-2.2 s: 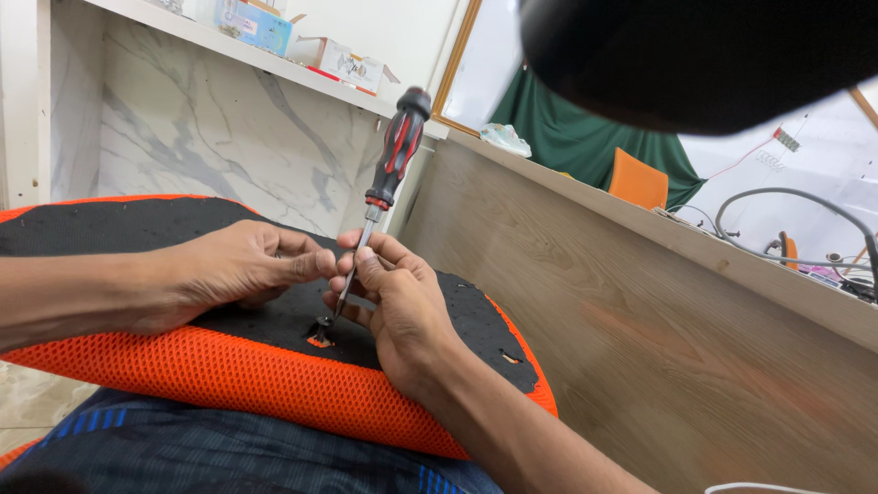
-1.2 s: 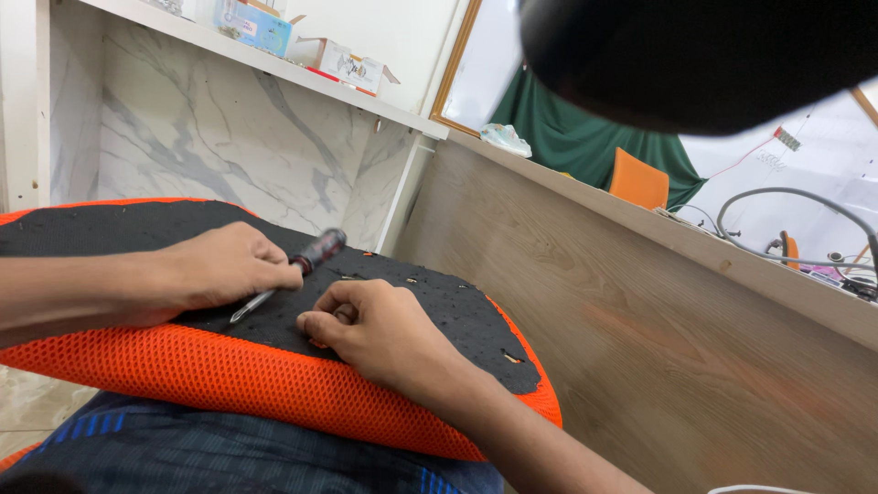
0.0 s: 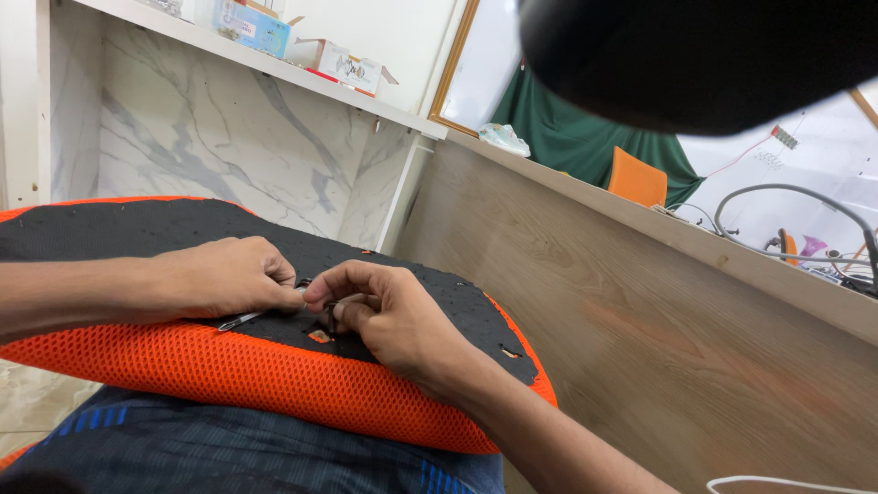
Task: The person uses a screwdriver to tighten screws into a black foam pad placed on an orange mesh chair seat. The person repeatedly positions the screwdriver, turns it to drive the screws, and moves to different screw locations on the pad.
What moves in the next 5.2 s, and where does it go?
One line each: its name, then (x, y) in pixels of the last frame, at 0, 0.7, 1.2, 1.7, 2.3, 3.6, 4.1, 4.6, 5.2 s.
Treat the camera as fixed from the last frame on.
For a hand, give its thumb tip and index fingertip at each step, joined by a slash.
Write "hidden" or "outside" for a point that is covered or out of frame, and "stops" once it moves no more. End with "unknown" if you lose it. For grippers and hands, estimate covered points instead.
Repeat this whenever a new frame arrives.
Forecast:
red and black screwdriver: (302, 287) (345, 277) (281, 223) (335, 252) (404, 300) (406, 305) (408, 302) (407, 299) (404, 288)
orange mesh chair seat with black underside: (254, 318) (255, 301) (258, 295) (243, 292) (250, 285) stops
black screw: (329, 317) (380, 293) (408, 280) (445, 313) hidden hidden hidden hidden (414, 342)
left hand: (305, 303)/(268, 321) (330, 297)/(296, 324) (279, 242)/(238, 278) (337, 269)/(295, 302) (395, 315)/(363, 334) (397, 316)/(369, 335) (398, 316)/(371, 333) (395, 315)/(370, 332) (397, 303)/(370, 321)
right hand: (338, 311)/(308, 302) (444, 278)/(442, 304) (414, 261)/(409, 284) (449, 299)/(450, 299) (466, 329)/(466, 323) (463, 335)/(464, 341) (461, 331)/(464, 333) (457, 332)/(476, 345) (503, 314)/(495, 339)

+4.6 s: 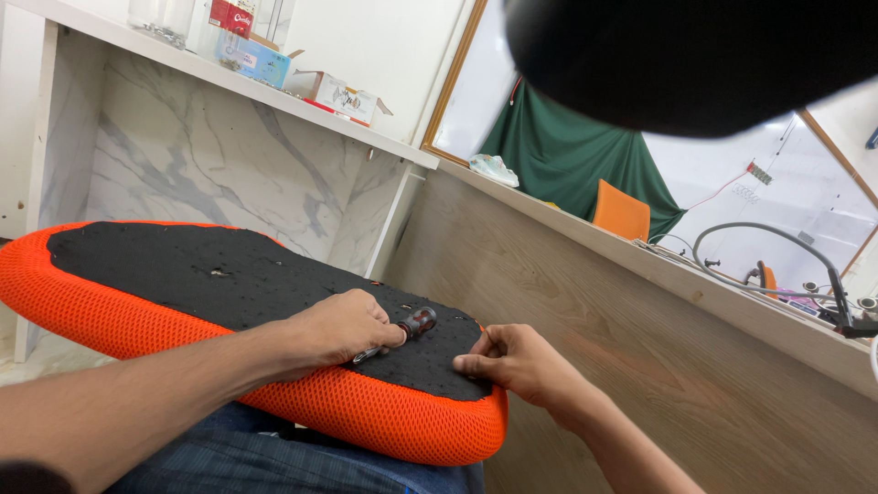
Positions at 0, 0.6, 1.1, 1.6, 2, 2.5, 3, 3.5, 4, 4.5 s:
red and black screwdriver: (407, 328) (404, 318) (401, 292) (422, 239) (419, 241) (444, 248) (452, 245) (460, 248) (463, 246) (474, 244)
left hand: (395, 344)/(371, 361) (397, 332)/(371, 350) (398, 298)/(384, 319) (415, 257)/(423, 287) (430, 274)/(433, 296) (444, 291)/(443, 317) (453, 284)/(445, 317) (458, 287)/(448, 323) (460, 296)/(459, 312) (466, 308)/(460, 304)
right hand: (455, 361)/(472, 374) (496, 343)/(488, 367) (454, 358)/(431, 389) (430, 306)/(427, 322) (410, 306)/(403, 322) (407, 324)/(403, 337) (412, 341)/(410, 335) (420, 347)/(420, 341) (425, 340)/(427, 338) (432, 335)/(432, 330)

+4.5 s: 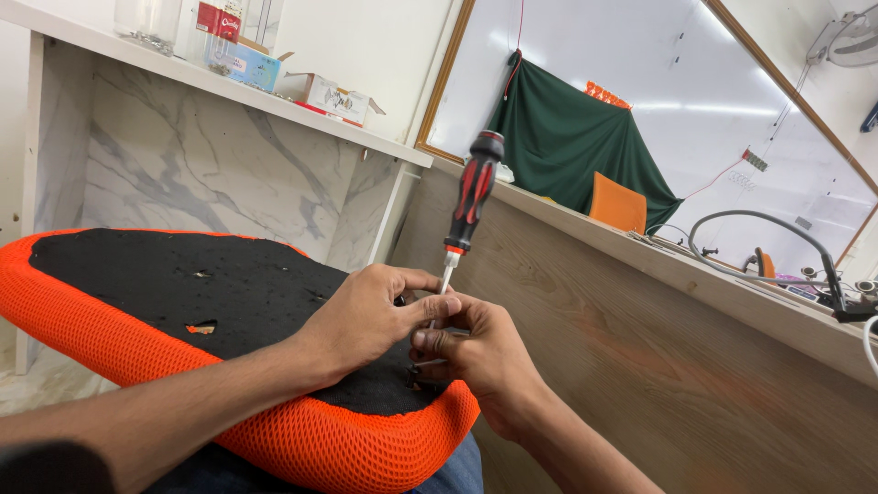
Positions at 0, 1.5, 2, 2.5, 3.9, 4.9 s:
red and black screwdriver: (458, 239) (444, 244) (447, 247) (470, 254) (447, 250) (464, 258)
left hand: (451, 305)/(447, 301) (443, 294)/(440, 306) (444, 302)/(441, 323) (451, 325)/(448, 313) (439, 308)/(446, 327) (444, 314)/(446, 316)
right hand: (419, 334)/(418, 329) (415, 327)/(409, 340) (413, 335)/(423, 340) (423, 342)/(420, 339) (427, 342)/(419, 340) (410, 350)/(408, 342)

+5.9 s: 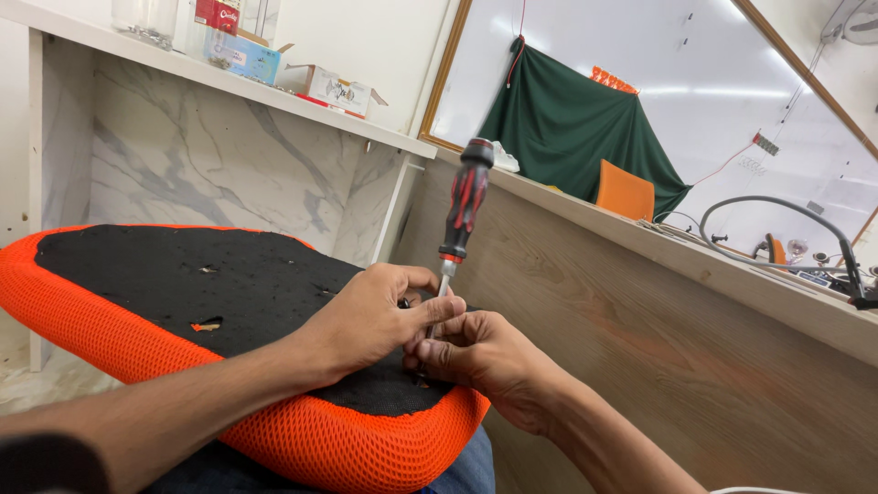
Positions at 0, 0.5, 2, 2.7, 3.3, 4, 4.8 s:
red and black screwdriver: (454, 246) (458, 253) (469, 261) (455, 254) (461, 260) stops
right hand: (424, 347)/(417, 355) (422, 345)/(426, 343) (422, 353)/(417, 355) (438, 336)/(428, 342) (412, 344)/(433, 344) (424, 342)/(424, 345) (418, 345)/(424, 346)

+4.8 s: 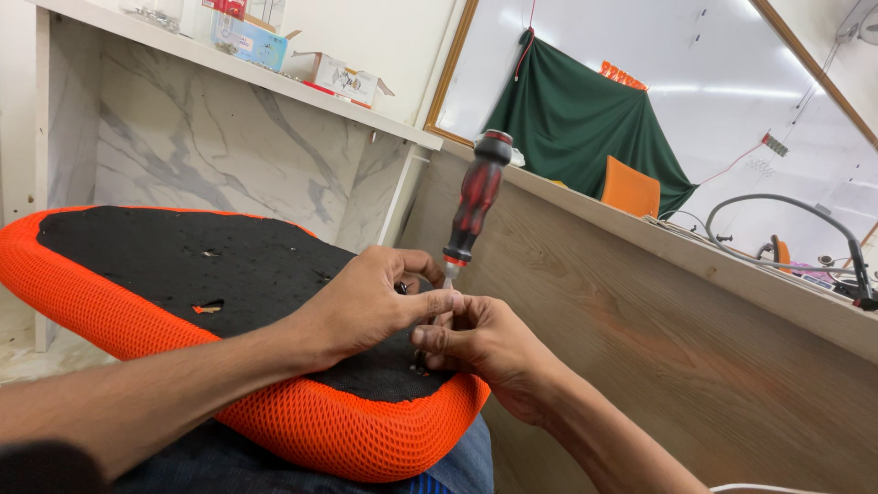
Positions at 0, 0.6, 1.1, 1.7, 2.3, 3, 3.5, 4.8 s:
red and black screwdriver: (458, 248) (457, 249) (459, 249) (455, 250) (456, 255) (465, 261) stops
left hand: (448, 299)/(443, 304) (455, 305)/(449, 306) (449, 304)/(444, 306) (451, 303)/(453, 307) (451, 304)/(460, 320) (447, 311)/(451, 313) (454, 325)/(451, 322) (437, 370)/(437, 366)
right hand: (419, 331)/(425, 332) (419, 346)/(414, 347) (411, 347)/(422, 352) (417, 355)/(424, 359) (432, 339)/(419, 342) (493, 257)/(474, 260) (490, 263)/(458, 258) (455, 290)/(449, 275)

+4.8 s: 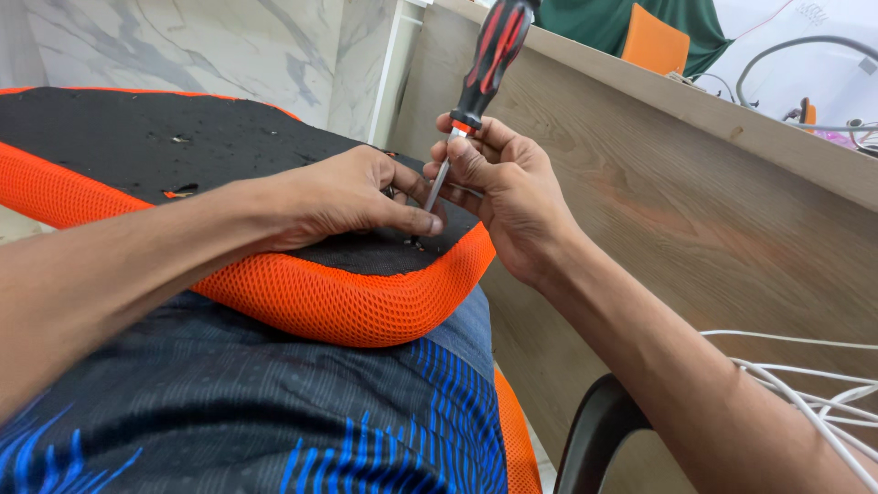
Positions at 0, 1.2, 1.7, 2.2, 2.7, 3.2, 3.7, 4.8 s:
red and black screwdriver: (468, 114) (472, 101) (467, 92) (463, 94) (465, 91) (464, 91) (465, 89) (484, 94)
left hand: (434, 233)/(435, 231) (435, 233)/(435, 226) (437, 235)/(425, 228) (431, 235)/(417, 230) (435, 240)/(410, 233) (444, 252)/(408, 240) (441, 234)/(429, 235) (434, 226)/(434, 226)
right hand: (452, 143)/(446, 129) (439, 149)/(437, 139) (434, 152)/(429, 147) (435, 153)/(427, 143) (431, 160)/(427, 148) (438, 160)/(436, 149) (441, 156)/(434, 144) (448, 158)/(445, 150)

